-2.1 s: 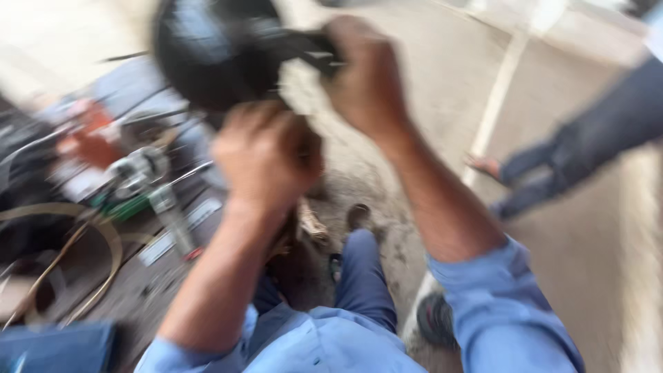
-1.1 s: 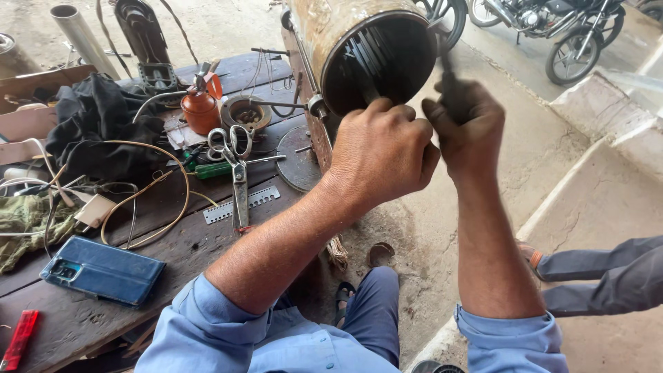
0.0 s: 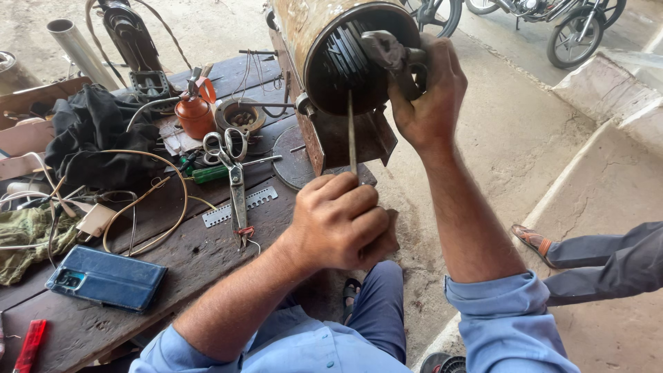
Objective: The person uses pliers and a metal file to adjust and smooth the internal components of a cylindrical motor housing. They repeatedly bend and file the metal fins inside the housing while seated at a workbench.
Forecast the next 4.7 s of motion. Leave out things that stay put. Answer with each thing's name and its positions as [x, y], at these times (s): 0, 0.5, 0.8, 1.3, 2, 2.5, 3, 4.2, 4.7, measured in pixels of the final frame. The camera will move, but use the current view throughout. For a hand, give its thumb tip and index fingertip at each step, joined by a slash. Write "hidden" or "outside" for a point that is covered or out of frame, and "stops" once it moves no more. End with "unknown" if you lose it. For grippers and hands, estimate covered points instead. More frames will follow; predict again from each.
dark-handled pliers: [399, 60] [366, 67] [408, 58] [409, 80] [396, 90] [400, 86] [427, 46] [350, 74] [390, 76]
thin metal file: [352, 140] [355, 128] [351, 94] [353, 88] [350, 100] [348, 87] [357, 101] [330, 97] [328, 96]
cylindrical motor housing: [350, 41] [350, 41] [350, 41] [350, 41] [350, 41] [350, 41] [350, 41] [334, 55] [334, 62]
left hand: [388, 214]/[368, 223] [395, 196]/[373, 207] [404, 142]/[392, 149] [413, 134]/[398, 139] [402, 145]/[390, 151] [393, 134]/[382, 136] [402, 155]/[387, 162] [358, 132]/[339, 152] [353, 149]/[334, 153]
right hand: [388, 62]/[406, 42] [395, 52]/[402, 9] [413, 50]/[431, 43] [430, 89]/[440, 78] [417, 96]/[425, 78] [422, 97]/[425, 80] [410, 69]/[430, 64] [390, 66]/[397, 26] [396, 87]/[421, 82]

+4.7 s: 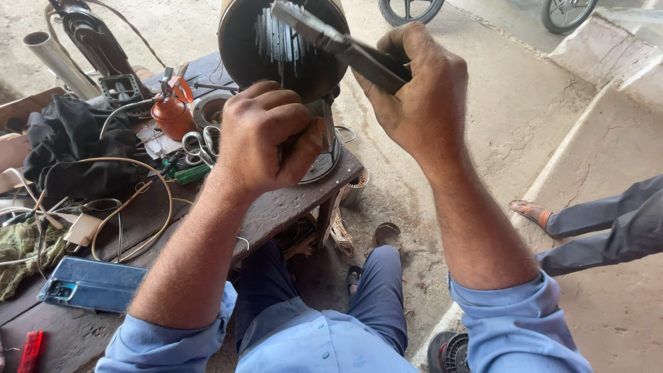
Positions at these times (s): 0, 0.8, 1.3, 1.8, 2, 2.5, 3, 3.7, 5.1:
dark-handled pliers: [347, 50] [368, 37] [348, 47] [337, 54] [339, 48] [323, 78] [351, 50] [350, 58] [337, 91]
thin metal file: [282, 77] [289, 80] [287, 95] [279, 77] [279, 79] [280, 91] [285, 83] [286, 82] [282, 76]
left hand: [315, 131]/[296, 137] [323, 127]/[302, 142] [318, 151]/[292, 167] [308, 128]/[285, 136] [310, 129]/[284, 140] [310, 137]/[282, 150] [311, 134]/[294, 140] [308, 128]/[292, 136] [311, 150]/[294, 146]
right hand: [354, 61]/[381, 53] [386, 52]/[389, 37] [374, 68]/[381, 58] [365, 71]/[373, 57] [363, 68]/[372, 61] [364, 82]/[371, 67] [357, 72]/[365, 55] [357, 77]/[372, 68] [350, 134]/[363, 92]

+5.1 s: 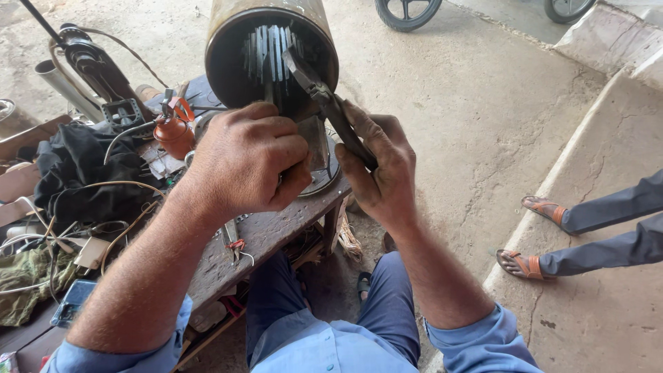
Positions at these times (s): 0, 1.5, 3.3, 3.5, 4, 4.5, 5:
dark-handled pliers: [326, 104] [303, 121] [291, 45] [342, 67] [328, 82] [344, 63] [342, 78]
thin metal file: [269, 93] hidden [270, 105] [273, 97] [266, 93] [274, 96] [270, 114]
left hand: [303, 165]/[286, 162] [286, 155]/[267, 157] [299, 158]/[274, 177] [299, 148]/[279, 157] [292, 139]/[268, 150] [300, 148]/[284, 158] [297, 168]/[280, 183]
right hand: [343, 146]/[353, 104] [320, 162]/[322, 116] [306, 71]/[325, 28] [346, 89]/[364, 60] [353, 89]/[368, 80] [355, 69]/[358, 59] [352, 96]/[372, 79]

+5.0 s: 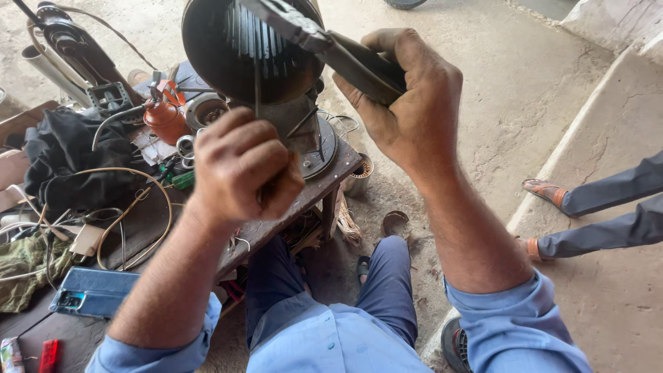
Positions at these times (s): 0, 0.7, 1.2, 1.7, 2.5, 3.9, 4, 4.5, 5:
dark-handled pliers: [331, 50] [324, 54] [295, 83] [327, 64] [308, 100] [320, 58] [287, 82] [289, 80] [290, 90]
thin metal file: [257, 91] [254, 77] [258, 87] [234, 78] [255, 71] [248, 65] hidden hidden hidden
left hand: [288, 149]/[270, 165] [283, 140]/[266, 144] [288, 146]/[275, 147] [259, 139]/[235, 162] [295, 152]/[278, 148] [274, 139]/[260, 135] [275, 142]/[262, 136] [279, 133]/[264, 125] [274, 134]/[264, 124]
right hand: [343, 69]/[364, 51] [331, 94]/[341, 43] [330, 116]/[325, 73] [333, 100]/[365, 52] [324, 134]/[336, 86] [323, 116]/[336, 66] [308, 123]/[314, 77] [308, 121]/[313, 76] [292, 118]/[298, 71]

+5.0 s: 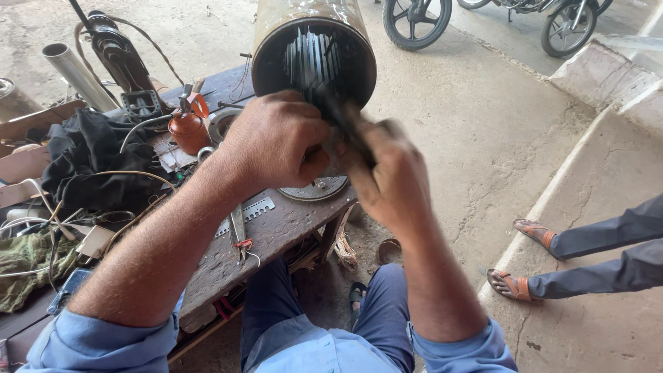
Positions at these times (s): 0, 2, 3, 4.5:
dark-handled pliers: [340, 119] [345, 44] [348, 99] [360, 84]
left hand: [313, 156]/[305, 147] [341, 160]/[317, 180] [352, 144]/[337, 153] [345, 137]/[334, 144]
right hand: [339, 144]/[348, 104] [339, 72]/[350, 12] [373, 98]/[353, 58] [405, 98]/[382, 58]

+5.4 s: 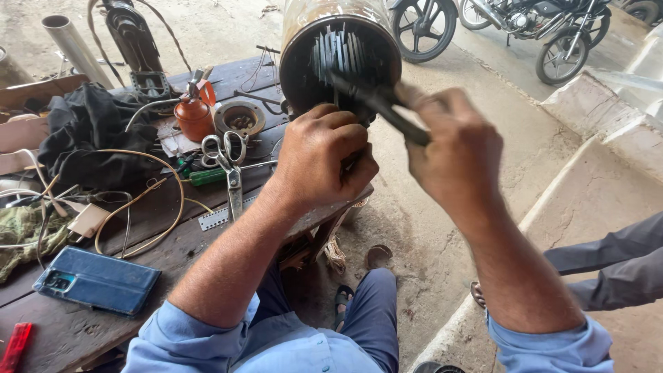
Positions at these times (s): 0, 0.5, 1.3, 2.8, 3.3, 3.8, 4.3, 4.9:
dark-handled pliers: [378, 104] [384, 111] [381, 94] [387, 102] [381, 105] [387, 97] [362, 109] [379, 117]
thin metal file: [336, 97] [334, 89] [332, 92] [333, 100] [328, 90] [328, 90] [328, 93] [326, 113]
left hand: [364, 158]/[355, 156] [372, 155]/[360, 155] [368, 157]/[356, 156] [358, 173]/[345, 170] [358, 164]/[343, 160] [357, 164]/[345, 159] [353, 163]/[342, 156] [343, 191]/[330, 189]
right hand: [405, 119]/[410, 84] [388, 138]/[410, 92] [384, 135]/[397, 92] [394, 146]/[410, 113] [394, 149]/[407, 115] [390, 144]/[400, 107] [369, 146]/[379, 108] [386, 154]/[402, 113]

